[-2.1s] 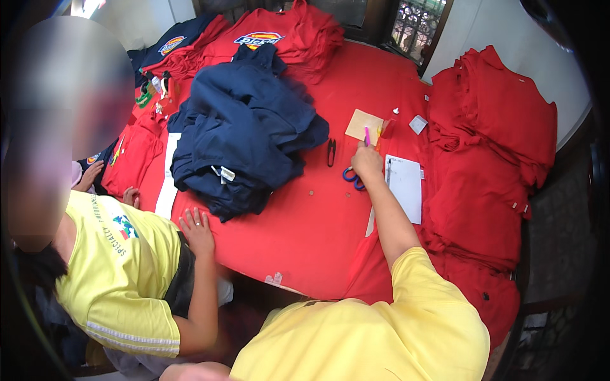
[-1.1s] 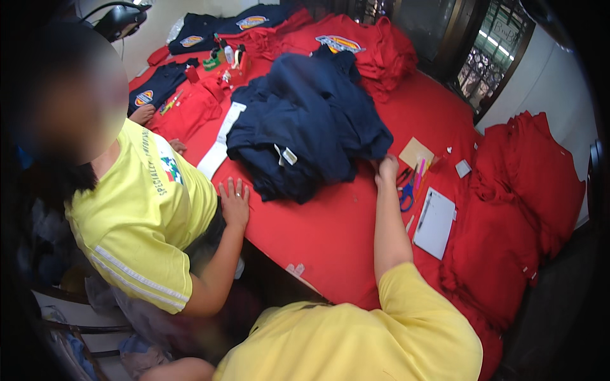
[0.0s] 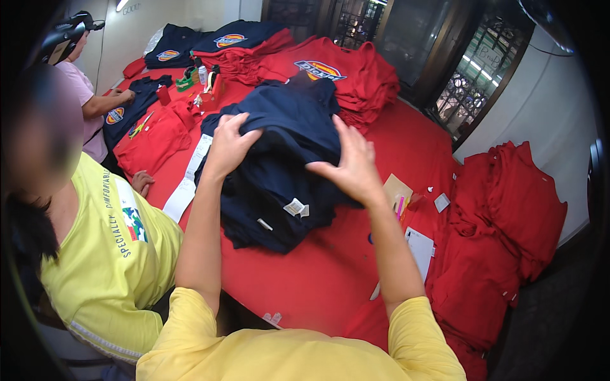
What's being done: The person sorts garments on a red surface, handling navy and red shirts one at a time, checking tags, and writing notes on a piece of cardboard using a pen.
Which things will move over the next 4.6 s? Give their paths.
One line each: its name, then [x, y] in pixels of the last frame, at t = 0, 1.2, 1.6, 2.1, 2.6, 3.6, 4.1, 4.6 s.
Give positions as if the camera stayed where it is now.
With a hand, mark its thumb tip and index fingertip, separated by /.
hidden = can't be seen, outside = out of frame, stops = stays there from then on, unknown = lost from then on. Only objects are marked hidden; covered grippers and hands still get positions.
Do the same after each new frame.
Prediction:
pink marker pen: [400, 205] [400, 205] [400, 205] [403, 202] [376, 313] [339, 341] [365, 347] [396, 370]
small bunch of navy shirts: [281, 162] [395, 320] [381, 316] [369, 307] [372, 311] [379, 312] [379, 312] [399, 321]
left hand: [258, 134]/[251, 119] [264, 293]/[257, 264] [305, 262]/[305, 260] [323, 289]/[320, 259] [338, 333]/[332, 346] [322, 339]/[322, 335] [285, 279]/[283, 276] [320, 368]/[330, 356]
right hand: [312, 168]/[338, 118] [503, 247]/[500, 231] [409, 225]/[409, 221] [401, 206]/[409, 206] [362, 328]/[365, 318] [323, 336]/[330, 333] [348, 340]/[354, 340] [369, 366]/[382, 367]

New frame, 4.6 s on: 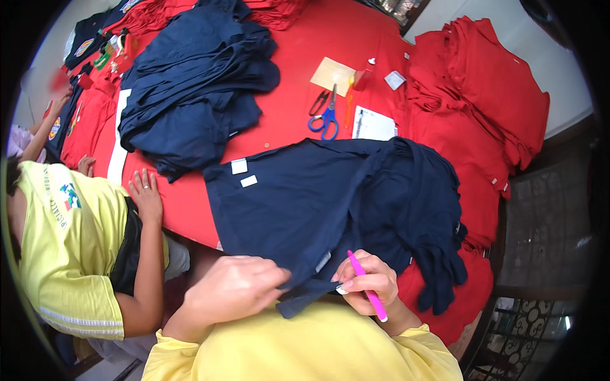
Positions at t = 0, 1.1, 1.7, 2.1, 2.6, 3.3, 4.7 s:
pink marker pen: [367, 286] [376, 292] [373, 290] [367, 282] [361, 276] [352, 278] [328, 262]
small bunch of navy shirts: [353, 214] [334, 219] [340, 213] [345, 210] [345, 205] [341, 216] [351, 204]
left hand: [276, 294]/[280, 277] [249, 203]/[243, 189] [234, 187]/[227, 183] [235, 188]/[224, 184] [236, 193]/[227, 191] [230, 192]/[222, 187] [235, 193]/[226, 188]
right hand: [335, 283]/[345, 283] [348, 288]/[354, 291] [340, 284]/[349, 291] [337, 277]/[344, 282] [334, 270]/[339, 274] [328, 271]/[328, 278] [310, 262]/[305, 258]

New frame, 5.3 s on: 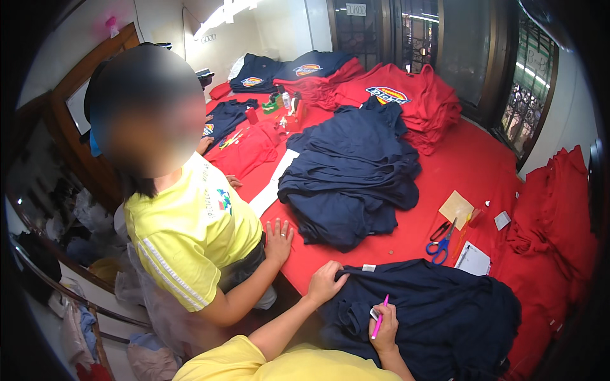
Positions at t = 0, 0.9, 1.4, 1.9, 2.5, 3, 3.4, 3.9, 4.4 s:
pink marker pen: [379, 318] [381, 319] [383, 315] [397, 305] [397, 325] [390, 322] [395, 325] [386, 323] [401, 324]
left hand: [347, 275]/[340, 270] [345, 273]/[339, 269] [337, 270]/[335, 256] [334, 321]/[331, 299] [367, 306]/[366, 300] [369, 326]/[370, 326] [364, 301]/[365, 295] [361, 303]/[364, 304] [366, 256]/[364, 254]
right hand: [376, 318]/[377, 309] [374, 317]/[377, 310] [373, 312]/[380, 304] [380, 305]/[392, 291] [390, 312]/[385, 313] [382, 317]/[383, 307] [386, 317]/[386, 310] [375, 314]/[377, 308] [393, 319]/[394, 308]

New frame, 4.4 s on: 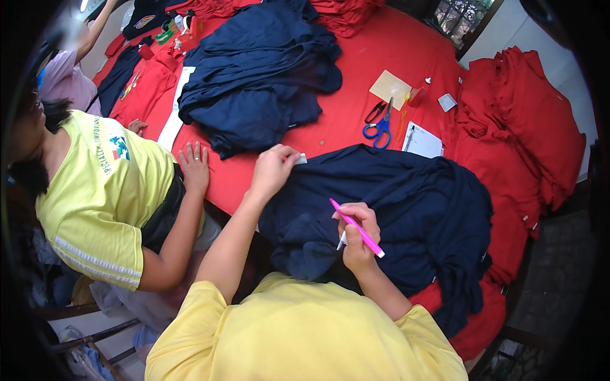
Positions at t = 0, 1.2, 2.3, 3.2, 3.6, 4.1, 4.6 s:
pink marker pen: [357, 228] [353, 213] [342, 203] [353, 210] [400, 191] [361, 161] [342, 159]
small bunch of navy shirts: [386, 219] [387, 219] [394, 220] [397, 222] [402, 221] stops
left hand: [295, 154]/[293, 153] [299, 167]/[297, 164] [240, 362]/[224, 362] [266, 160]/[270, 145] [286, 134]/[288, 108] [328, 158]/[339, 121] [336, 164]/[344, 157]
right hand: [347, 224]/[343, 209] [340, 203]/[340, 193] [341, 204]/[340, 184] [349, 212]/[344, 190] [390, 182]/[385, 174] [348, 153]/[346, 153] [376, 149]/[380, 151]

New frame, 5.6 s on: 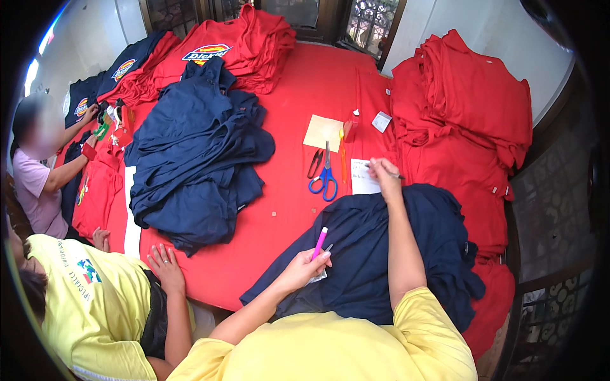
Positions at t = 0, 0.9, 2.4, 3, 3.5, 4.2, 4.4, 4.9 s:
pink marker pen: [319, 245] [310, 242] [271, 210] [307, 177] [221, 114] [272, 130] [274, 122] [245, 95]
large bunch of navy shirts: [198, 150] [198, 150] [198, 150] [198, 150] [183, 151] [194, 146] [191, 149] [188, 147]
slim black-and-clear ballpoint pen: [384, 171] [385, 176] [334, 157] stops
left hand: [324, 254]/[326, 267] [320, 250]/[324, 259] [267, 223]/[268, 214] [195, 200]/[178, 189] [163, 189]/[154, 187] [165, 181]/[156, 178] [167, 154]/[152, 139] [229, 148]/[202, 124]
right hand: [376, 157]/[367, 164] [374, 162]/[369, 171] [315, 174]/[325, 160] [293, 189]/[286, 188] [220, 124]/[223, 110] [259, 140]/[261, 134] [259, 122]/[266, 122] [231, 101]/[234, 110]

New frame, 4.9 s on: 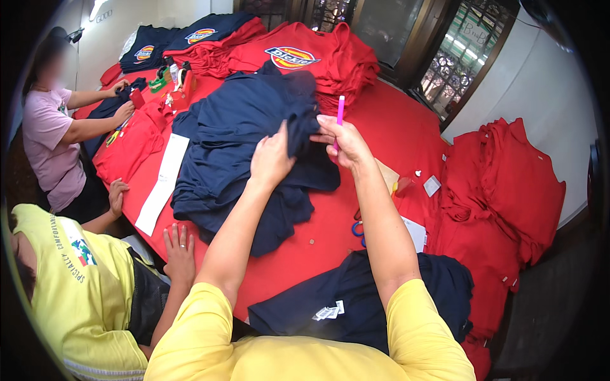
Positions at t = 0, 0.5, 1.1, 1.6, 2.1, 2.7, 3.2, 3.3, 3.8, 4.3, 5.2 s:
pink marker pen: [339, 120] [341, 127] [325, 133] [380, 133] [347, 181] [349, 190] [364, 165] [388, 148] hidden hidden hidden
large bunch of navy shirts: [257, 143] [259, 139] [253, 141] [273, 137] [270, 145] [289, 145] [281, 149] [284, 151] [369, 120] [436, 284] [354, 379]
left hand: [301, 163]/[283, 127] [294, 153]/[280, 130] [297, 177]/[295, 158] [282, 201]/[277, 184] [278, 197]/[280, 185] [243, 159]/[248, 147] [281, 228]/[289, 214] [313, 249]/[318, 234] [306, 166]/[309, 158] [308, 299]/[306, 257] [302, 347]/[292, 315]
right hand: [324, 120]/[322, 129] [327, 121]/[324, 124] [313, 122]/[312, 124] [355, 131]/[344, 123] [346, 155]/[352, 161] [361, 169]/[352, 167] [344, 151]/[346, 150] [367, 131]/[359, 127] [557, 88]/[544, 68] unknown

